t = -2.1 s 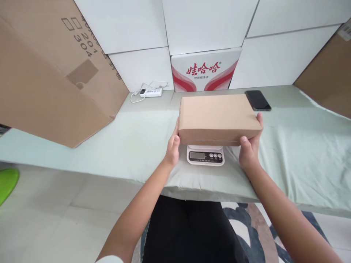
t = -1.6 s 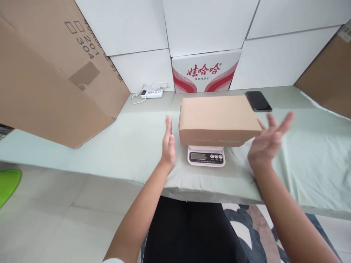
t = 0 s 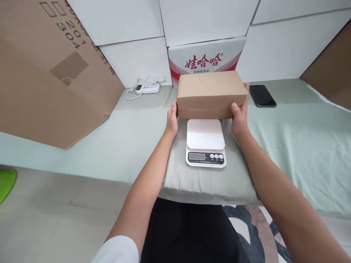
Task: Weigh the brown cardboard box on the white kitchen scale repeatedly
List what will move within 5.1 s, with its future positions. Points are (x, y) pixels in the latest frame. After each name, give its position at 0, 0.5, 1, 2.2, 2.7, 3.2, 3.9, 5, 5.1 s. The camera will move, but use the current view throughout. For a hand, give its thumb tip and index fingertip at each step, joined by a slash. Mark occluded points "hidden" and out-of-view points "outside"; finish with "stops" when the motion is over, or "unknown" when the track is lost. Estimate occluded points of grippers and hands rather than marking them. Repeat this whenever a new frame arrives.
small brown cardboard box: (211, 95) (215, 89) (219, 86) (211, 98) (211, 98) (211, 98) (219, 115) (216, 91) (215, 91)
left hand: (172, 101)/(183, 94) (179, 101)/(184, 91) (179, 98)/(180, 86) (166, 98)/(168, 91) (152, 100)/(154, 93) (175, 100)/(186, 96) (171, 132)/(184, 118) (175, 98)/(188, 89) (177, 100)/(188, 92)
right hand: (232, 105)/(238, 83) (227, 106)/(249, 76) (232, 104)/(254, 74) unknown

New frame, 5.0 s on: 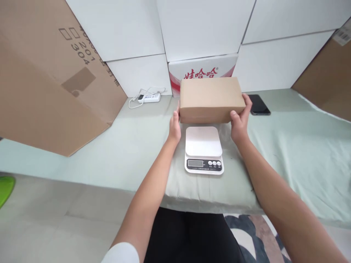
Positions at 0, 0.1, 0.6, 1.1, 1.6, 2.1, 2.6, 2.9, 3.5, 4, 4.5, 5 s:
small brown cardboard box: (211, 100) (211, 100) (209, 107) (209, 107) (209, 106) (208, 107) (214, 111) (213, 125) (214, 125) (220, 110) (209, 101) (208, 105)
left hand: (174, 107)/(185, 99) (176, 109)/(186, 101) (173, 109)/(183, 106) (176, 110)/(182, 113) (164, 112)/(162, 122) (179, 109)/(184, 108) (172, 116)/(177, 114) (171, 125)/(175, 124) (172, 128)/(177, 128) (171, 116)/(176, 116) (176, 104)/(180, 106) (176, 106)/(182, 107)
right hand: (231, 111)/(242, 89) (228, 113)/(238, 93) (225, 114)/(236, 97) (225, 114)/(229, 100) (226, 113)/(232, 100) (224, 113)/(229, 99) (234, 127)/(251, 100) (233, 143)/(250, 118) (236, 141)/(251, 116) (246, 128)/(263, 98) (225, 113)/(235, 91) (224, 110)/(234, 93)

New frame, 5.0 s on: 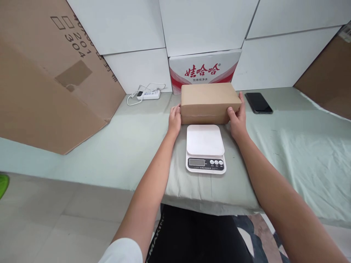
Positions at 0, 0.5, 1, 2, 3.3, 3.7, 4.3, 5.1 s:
small brown cardboard box: (210, 104) (209, 105) (209, 105) (209, 105) (218, 123) (217, 123) (221, 114) (212, 103)
left hand: (178, 104)/(183, 105) (173, 108)/(176, 104) (167, 107)/(169, 103) (181, 109)/(184, 107) (176, 126)/(180, 124) (174, 126)/(176, 123) (173, 122)/(178, 118) (180, 108)/(183, 104)
right hand: (228, 109)/(237, 92) (232, 111)/(245, 93) (236, 111)/(246, 95) (222, 116)/(236, 96) (227, 145)/(256, 119) (230, 146)/(263, 118) (238, 136)/(266, 107) (224, 114)/(241, 93)

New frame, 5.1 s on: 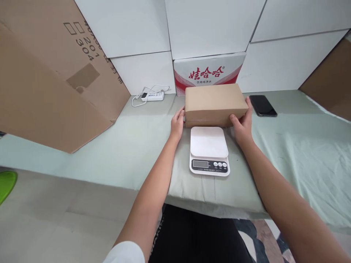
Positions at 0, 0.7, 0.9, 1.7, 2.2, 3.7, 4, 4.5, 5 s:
small brown cardboard box: (215, 106) (213, 107) (213, 108) (214, 108) (214, 108) (224, 124) (223, 126) (223, 127) (229, 91)
left hand: (183, 110)/(187, 106) (184, 111)/(188, 108) (184, 112)/(189, 109) (164, 107)/(165, 102) (172, 108)/(174, 104) (180, 133)/(185, 129) (182, 134)/(186, 131) (181, 131)/(183, 128) (180, 105)/(184, 118)
right hand: (227, 116)/(244, 96) (225, 116)/(239, 99) (225, 116)/(239, 100) (237, 114)/(250, 100) (235, 114)/(242, 103) (247, 145)/(269, 123) (246, 144)/(265, 122) (260, 144)/(268, 121) (263, 109)/(277, 81)

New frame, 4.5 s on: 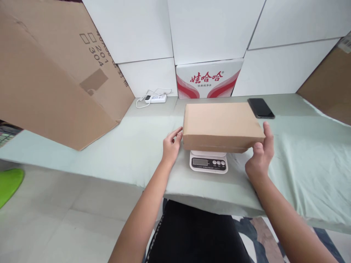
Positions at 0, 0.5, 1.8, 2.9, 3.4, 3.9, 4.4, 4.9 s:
small brown cardboard box: (222, 127) (227, 94) (213, 108) (214, 111) (214, 111) (214, 111) (219, 104) (220, 127)
left hand: (182, 131)/(184, 128) (182, 107)/(185, 118) (186, 111)/(191, 114) (171, 112)/(174, 109) (180, 113)/(179, 108) (186, 111)/(190, 114) (181, 113)/(188, 116) (182, 135)/(187, 138)
right hand: (255, 142)/(263, 121) (257, 110)/(269, 85) (230, 116)/(239, 102) (239, 115)/(246, 104) (239, 114)/(242, 105) (231, 114)/(233, 105) (240, 117)/(254, 96) (245, 142)/(256, 122)

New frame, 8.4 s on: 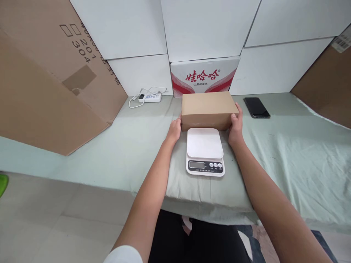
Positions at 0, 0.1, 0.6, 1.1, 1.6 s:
small brown cardboard box: (209, 111) (209, 111) (209, 111) (209, 111) (216, 109)
right hand: (231, 115)/(233, 104) (231, 115)/(233, 103) (231, 115)/(234, 103) (230, 115)/(228, 107) (242, 124)/(246, 103)

